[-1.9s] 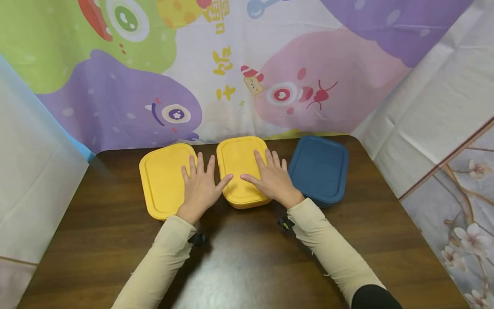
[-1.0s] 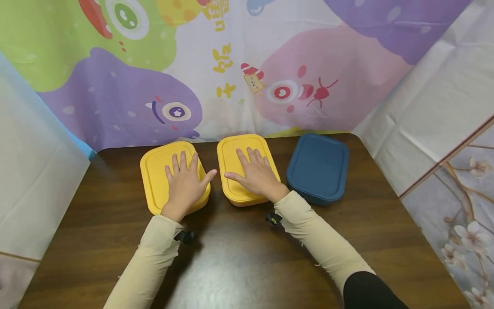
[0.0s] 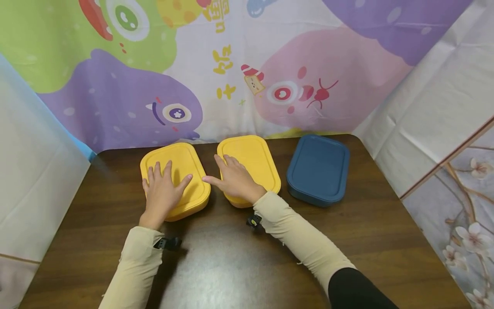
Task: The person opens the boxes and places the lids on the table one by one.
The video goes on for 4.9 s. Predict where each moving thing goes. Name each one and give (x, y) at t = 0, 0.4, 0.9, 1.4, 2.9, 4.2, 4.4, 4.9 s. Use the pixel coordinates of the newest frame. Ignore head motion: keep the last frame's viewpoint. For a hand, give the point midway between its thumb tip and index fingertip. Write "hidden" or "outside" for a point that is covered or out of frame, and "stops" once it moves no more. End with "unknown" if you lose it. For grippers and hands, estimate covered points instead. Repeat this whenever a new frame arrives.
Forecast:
yellow plastic lid: (174, 179) (174, 179) (174, 179) (174, 179) (173, 179) (172, 182) (171, 184) (169, 188)
left hand: (182, 168) (174, 170) (168, 175) (163, 177) (150, 184) (146, 183) (145, 184) (141, 186)
right hand: (209, 165) (202, 169) (193, 172) (190, 174) (199, 177) (200, 182) (200, 184) (197, 192)

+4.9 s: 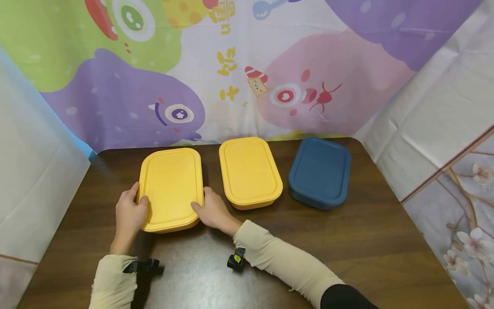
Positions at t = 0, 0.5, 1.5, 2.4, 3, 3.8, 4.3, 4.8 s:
left hand: (143, 187) (140, 188) (139, 191) (140, 191) (139, 190) (139, 191) (163, 198) (179, 214)

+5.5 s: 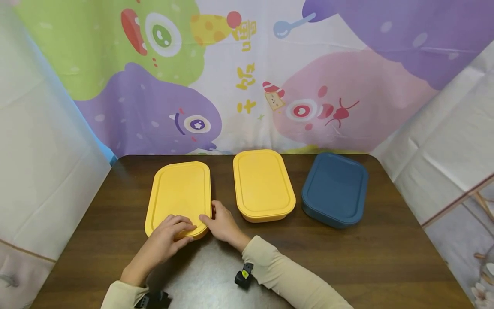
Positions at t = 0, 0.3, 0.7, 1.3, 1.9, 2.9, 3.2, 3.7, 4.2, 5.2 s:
yellow plastic lid: (180, 200) (179, 200) (179, 199) (179, 200) (180, 200) (180, 197) (183, 192) (185, 185) (186, 183) (184, 178)
yellow plastic box: (181, 206) (180, 206) (180, 206) (180, 206) (180, 206) (181, 203) (183, 198) (186, 191) stops
left hand: (195, 230) (196, 229) (197, 230) (197, 230) (197, 230) (195, 228) (198, 223) (198, 214) (200, 211) (194, 198)
right hand: (205, 206) (205, 207) (208, 203) (211, 213) (204, 219) (201, 215) (203, 210) (204, 204) (205, 202) (207, 199)

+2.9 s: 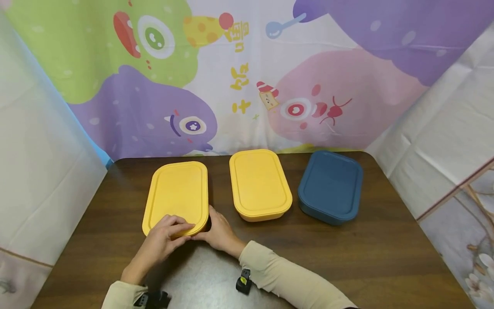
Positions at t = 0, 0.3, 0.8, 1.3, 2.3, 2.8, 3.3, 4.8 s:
yellow plastic lid: (177, 198) (179, 193) (182, 186) (183, 184) (180, 179) (179, 176) (176, 171) (156, 161)
yellow plastic box: (178, 204) (180, 199) (183, 192) (184, 190) stops
left hand: (193, 229) (195, 224) (195, 214) (197, 212) (191, 199) (188, 194) (179, 191) (145, 181)
right hand: (198, 216) (200, 210) (201, 204) stops

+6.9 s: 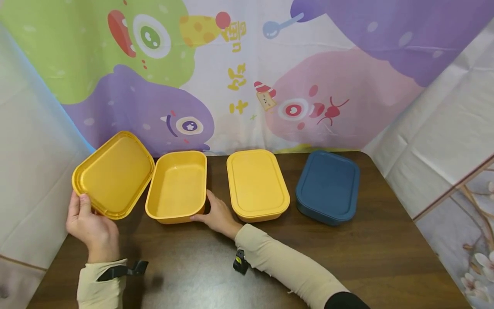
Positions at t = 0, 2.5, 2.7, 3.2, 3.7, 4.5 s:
yellow plastic lid: (113, 174) (116, 187) (117, 187) (119, 187) (120, 189) (122, 192)
left hand: (88, 187) (90, 204) (91, 205) (99, 209) (101, 212) (104, 219)

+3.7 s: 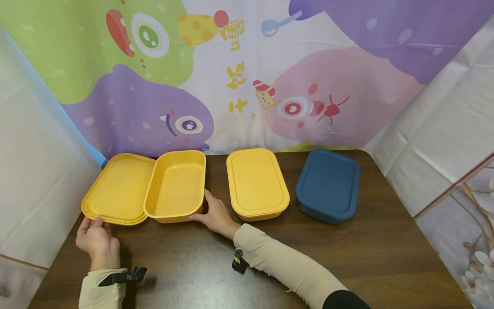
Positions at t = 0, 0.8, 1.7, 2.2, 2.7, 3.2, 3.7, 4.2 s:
left hand: (101, 211) (104, 218) (105, 223) (106, 226) (104, 227) (100, 221) (107, 212) (122, 203)

